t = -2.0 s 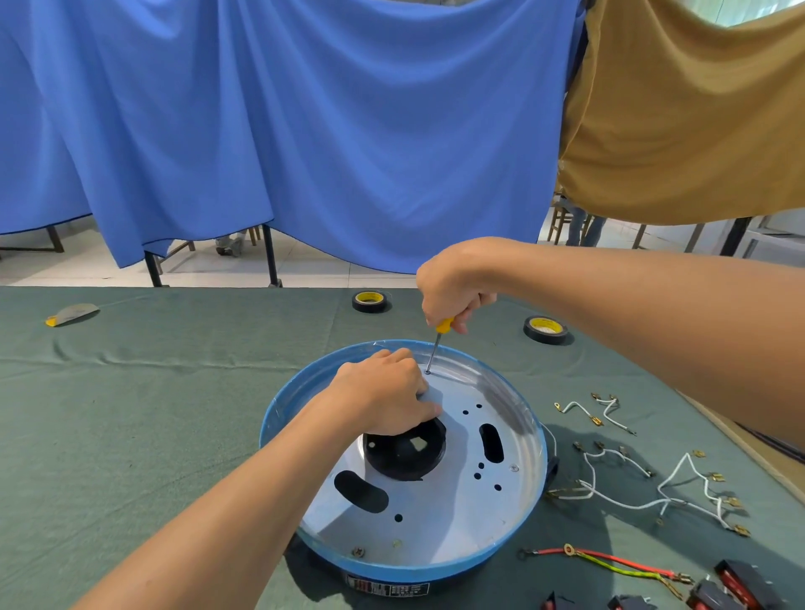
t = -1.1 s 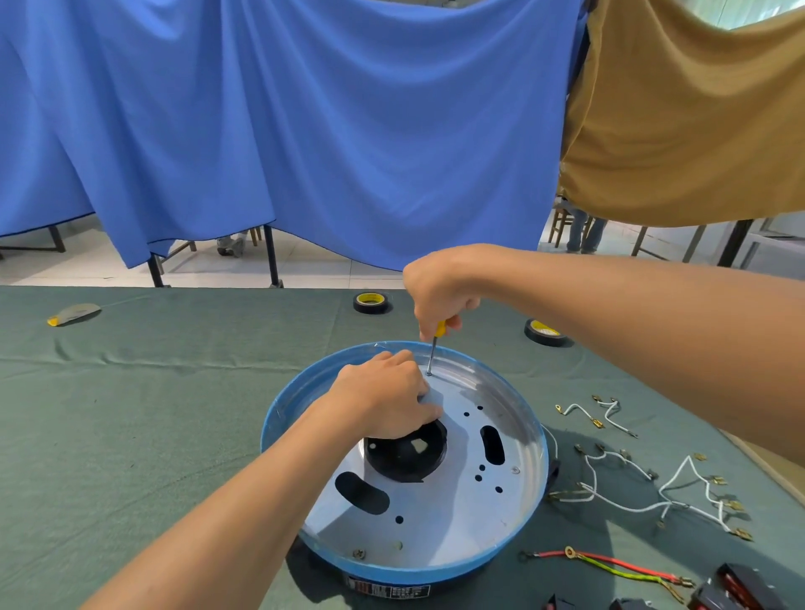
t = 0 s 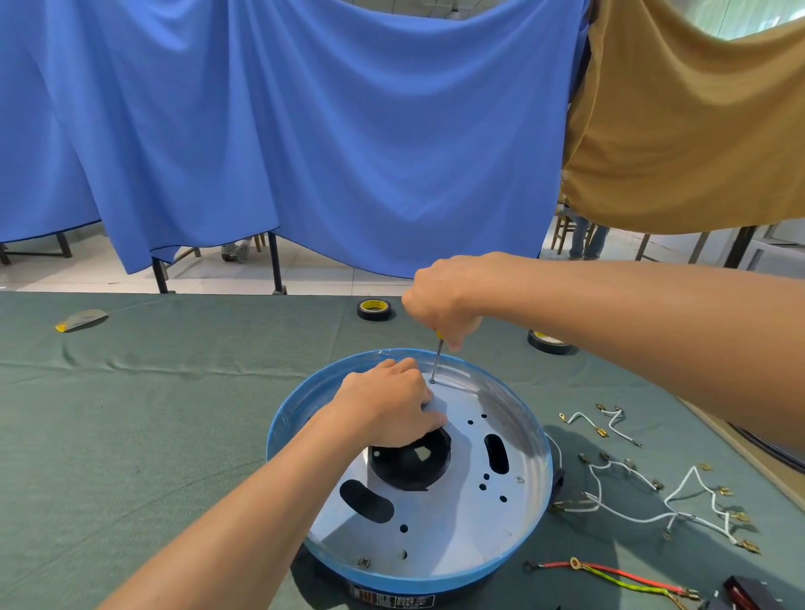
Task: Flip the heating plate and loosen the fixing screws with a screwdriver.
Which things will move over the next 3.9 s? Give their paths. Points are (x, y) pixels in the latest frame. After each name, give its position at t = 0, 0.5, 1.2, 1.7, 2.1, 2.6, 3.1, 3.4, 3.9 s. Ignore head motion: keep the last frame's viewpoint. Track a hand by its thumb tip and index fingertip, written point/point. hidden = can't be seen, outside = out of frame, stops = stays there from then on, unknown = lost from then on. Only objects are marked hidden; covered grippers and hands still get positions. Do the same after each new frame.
left hand: (445, 408)/(403, 418) (448, 408)/(404, 416) (448, 411)/(408, 423) (446, 411)/(408, 421) (432, 384)/(427, 388) (406, 348)/(412, 334) (426, 375)/(405, 364) stops
right hand: (446, 347)/(441, 320) (448, 345)/(452, 319) (430, 315)/(474, 328) (420, 317)/(459, 327) (404, 325)/(442, 319) (428, 326)/(447, 321) (422, 332)/(444, 328) (428, 335)/(444, 326) (443, 327)/(430, 335)

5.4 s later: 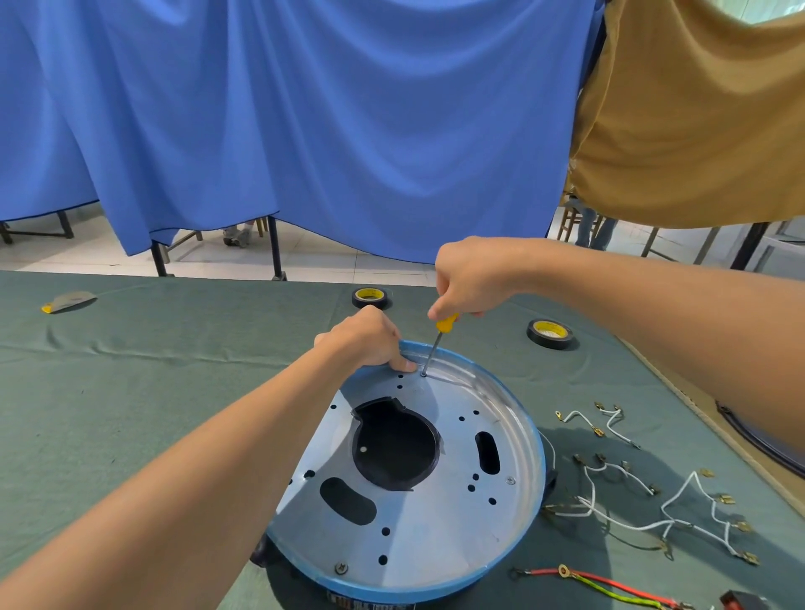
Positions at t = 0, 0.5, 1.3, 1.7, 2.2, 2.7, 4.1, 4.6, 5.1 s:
yellow-handled screwdriver: (444, 328) (436, 326) (435, 323) (432, 322) (436, 319) (462, 323) (496, 360) hidden hidden
round blue-rimmed metal heating plate: (399, 468) (400, 467) (399, 468) (398, 467) (395, 467) (389, 467) (385, 476) (378, 481) (373, 475)
left hand: (417, 365)/(399, 354) (417, 365)/(400, 356) (418, 366)/(400, 355) (418, 365)/(400, 353) (426, 366)/(422, 367) (421, 366)/(419, 361) (428, 358)/(423, 345) (427, 355)/(419, 348) (425, 348)/(419, 341)
right hand: (425, 312)/(459, 317) (422, 318)/(437, 311) (419, 293)/(441, 301) (423, 306)/(423, 305) (445, 304)/(424, 298) (468, 315)/(456, 312) (431, 324)/(460, 374) (418, 341)/(413, 386) (414, 332)/(404, 370)

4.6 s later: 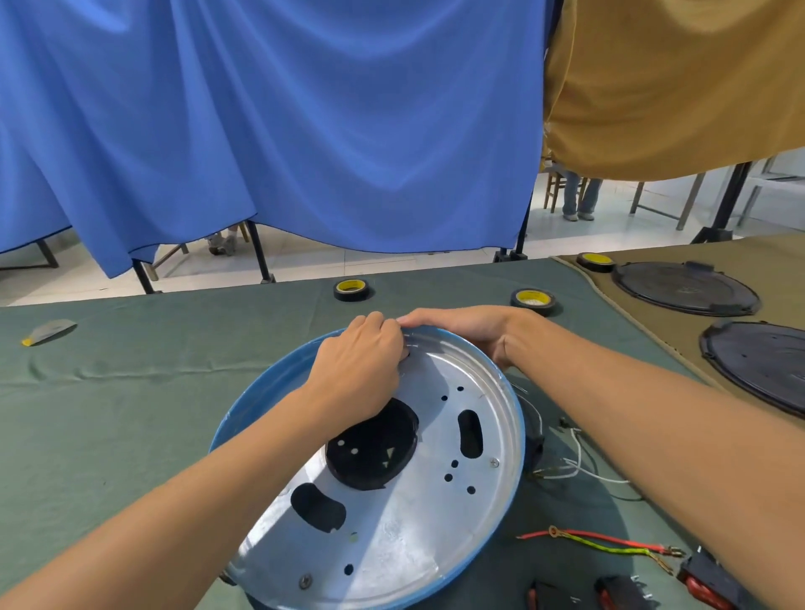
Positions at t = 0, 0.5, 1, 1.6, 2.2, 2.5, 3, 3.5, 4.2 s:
left hand: (404, 340)/(397, 333) (401, 332)/(396, 326) (407, 334)/(403, 329) (403, 327)/(402, 324) (406, 336)/(410, 330) (395, 343)/(406, 334) (390, 338)/(398, 320) (400, 335)/(399, 314) (406, 280)/(408, 338)
right hand: (392, 326)/(396, 372) (388, 318)/(385, 356) (389, 319)/(386, 354) (391, 314)/(393, 350) (391, 314)/(395, 353) (388, 315)/(391, 350) (391, 320)/(403, 355) (390, 317)/(401, 352) (412, 325)/(411, 346)

